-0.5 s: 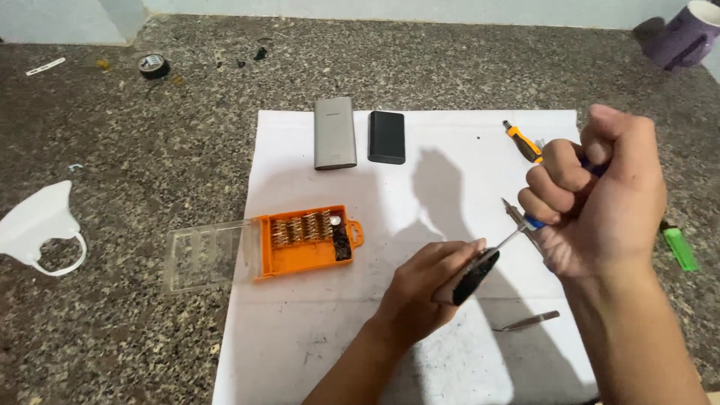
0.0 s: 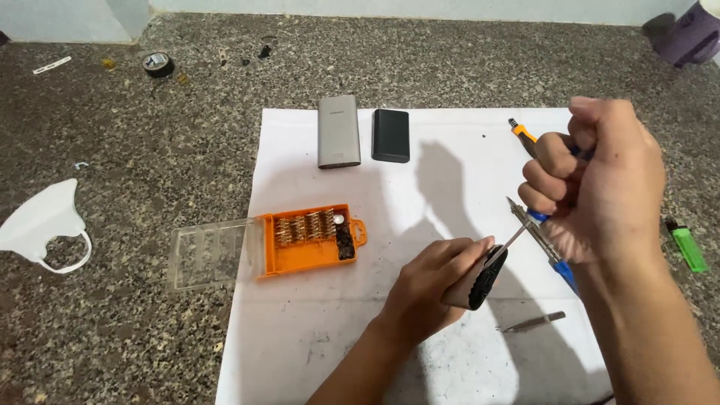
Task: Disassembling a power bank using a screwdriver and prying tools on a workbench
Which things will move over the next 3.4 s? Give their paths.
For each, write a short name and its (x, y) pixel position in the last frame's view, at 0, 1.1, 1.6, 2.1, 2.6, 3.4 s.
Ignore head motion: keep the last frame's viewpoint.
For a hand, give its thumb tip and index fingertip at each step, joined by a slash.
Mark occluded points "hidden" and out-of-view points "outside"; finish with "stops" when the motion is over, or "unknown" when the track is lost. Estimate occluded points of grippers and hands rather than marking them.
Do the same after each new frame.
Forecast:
gray power bank with open black end: (475, 278) (469, 269) (464, 256) (456, 246) (451, 245) (473, 269)
blue-handled screwdriver: (539, 213) (524, 200) (548, 200) (470, 164) (478, 164) hidden
left hand: (475, 266)/(486, 244) (472, 267)/(476, 236) (472, 259)/(476, 228) (473, 252)/(466, 218) (471, 252)/(464, 220) (469, 267)/(487, 240)
right hand: (574, 102)/(599, 151) (550, 94)/(578, 132) (545, 168)/(584, 198) (431, 90)/(491, 133) (448, 89)/(505, 138) unknown

